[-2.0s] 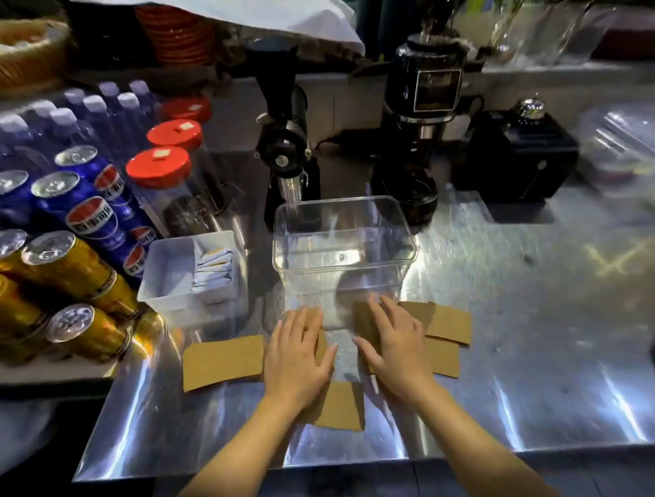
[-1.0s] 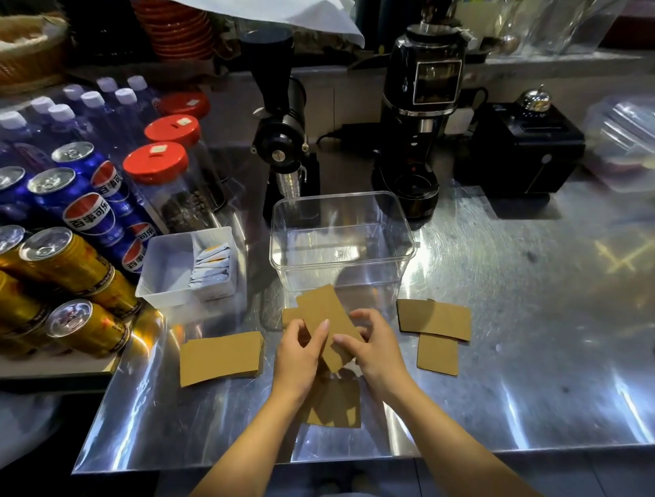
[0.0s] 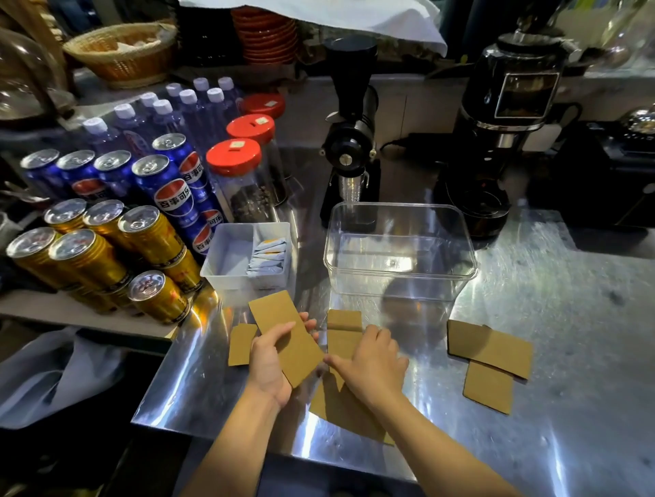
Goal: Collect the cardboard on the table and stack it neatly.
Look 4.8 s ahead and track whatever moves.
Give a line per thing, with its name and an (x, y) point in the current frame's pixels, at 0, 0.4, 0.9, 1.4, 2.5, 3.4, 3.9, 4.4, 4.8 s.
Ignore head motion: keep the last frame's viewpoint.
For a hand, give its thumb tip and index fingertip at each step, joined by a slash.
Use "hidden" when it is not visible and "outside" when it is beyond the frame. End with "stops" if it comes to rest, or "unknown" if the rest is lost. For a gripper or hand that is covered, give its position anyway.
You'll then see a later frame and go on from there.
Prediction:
brown cardboard sleeve: (287, 336) (290, 343) (318, 336) (300, 310) hidden hidden hidden hidden hidden
brown cardboard sleeve: (344, 334) (344, 326) (358, 316) (332, 332) (354, 338) hidden hidden hidden hidden
brown cardboard sleeve: (348, 410) (348, 410) (348, 410) (348, 410) (394, 339) (385, 344) (386, 349) (401, 349) (387, 324)
brown cardboard sleeve: (490, 348) (490, 348) (490, 348) (490, 348) (490, 348) (473, 339) (483, 340) (461, 357) (403, 362)
left hand: (297, 321)/(310, 318) (299, 327)/(312, 325) (339, 318)/(346, 314) (335, 318)/(351, 314) (357, 314)/(350, 298) (389, 322)/(386, 299) (388, 329)/(389, 309) (399, 317)/(411, 318) (407, 340)/(423, 354)
right hand: (325, 351)/(366, 334) (343, 348)/(372, 325) (364, 325)/(376, 312) (363, 333)/(364, 332) (406, 327)/(416, 331) (471, 339)/(496, 341) (483, 339)/(535, 353) (484, 332)/(485, 327) (406, 327)/(412, 323)

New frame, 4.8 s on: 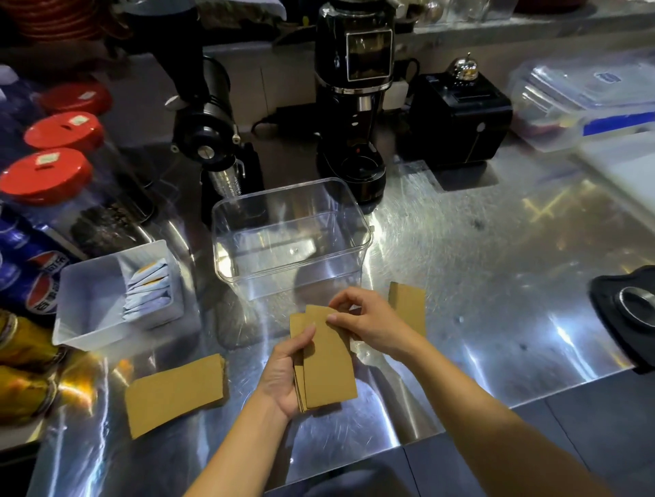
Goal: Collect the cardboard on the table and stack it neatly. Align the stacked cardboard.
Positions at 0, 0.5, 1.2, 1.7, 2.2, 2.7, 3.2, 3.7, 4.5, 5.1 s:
brown cardboard sleeve: (408, 306) (398, 313) (380, 316) (290, 333) (300, 350) (343, 327) (356, 326) (358, 322) (362, 328) (291, 327)
left hand: (326, 332)/(346, 336) (325, 331)/(323, 299) (327, 319)/(317, 296) (301, 320)/(317, 315) (321, 331)/(328, 319) (329, 356)/(335, 337) (317, 312)/(329, 321) (325, 318)/(339, 325) (316, 345)/(320, 329) (252, 332)/(244, 311)
right hand: (324, 315)/(328, 310) (380, 300)/(391, 306) (376, 316)/(393, 305) (297, 325)/(300, 313) (314, 319)/(312, 298) (357, 323)/(356, 305) (364, 308)/(365, 315) (367, 304)/(368, 312) (375, 331)/(377, 305) (324, 316)/(322, 299)

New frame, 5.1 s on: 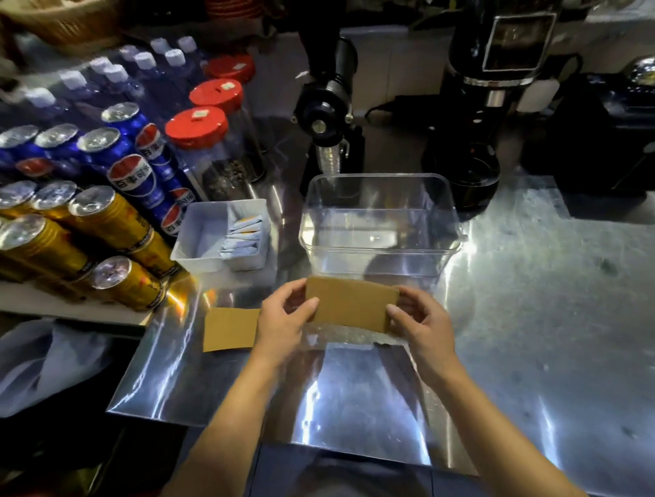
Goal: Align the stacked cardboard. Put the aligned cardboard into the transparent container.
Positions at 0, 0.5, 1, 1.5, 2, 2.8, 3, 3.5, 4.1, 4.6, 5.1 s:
stack of brown cardboard sleeves: (231, 329) (231, 329) (236, 341) (260, 325) (299, 330) (305, 330) (303, 329) (299, 331) (306, 330) (310, 322) (360, 193)
brown cardboard sleeve: (351, 303) (242, 319) (241, 325) hidden hidden hidden hidden hidden hidden hidden hidden
left hand: (316, 299)/(313, 278) (207, 315)/(214, 309) (216, 312)/(213, 319) (252, 338)/(251, 313) (274, 320)/(281, 292) (283, 305)/(294, 294) (283, 301)/(293, 291) (288, 360)/(277, 299) (285, 345)/(282, 312) (283, 332)/(286, 303) (334, 201)/(336, 174)
right hand: (386, 308)/(388, 290) (274, 316)/(280, 303) (265, 306)/(285, 309) (275, 331)/(290, 310) (303, 340)/(321, 309) (337, 312)/(326, 315) (334, 312)/(324, 317) (341, 309)/(328, 318) (317, 355)/(343, 296) (344, 341)/(351, 312) (399, 206)/(413, 184)

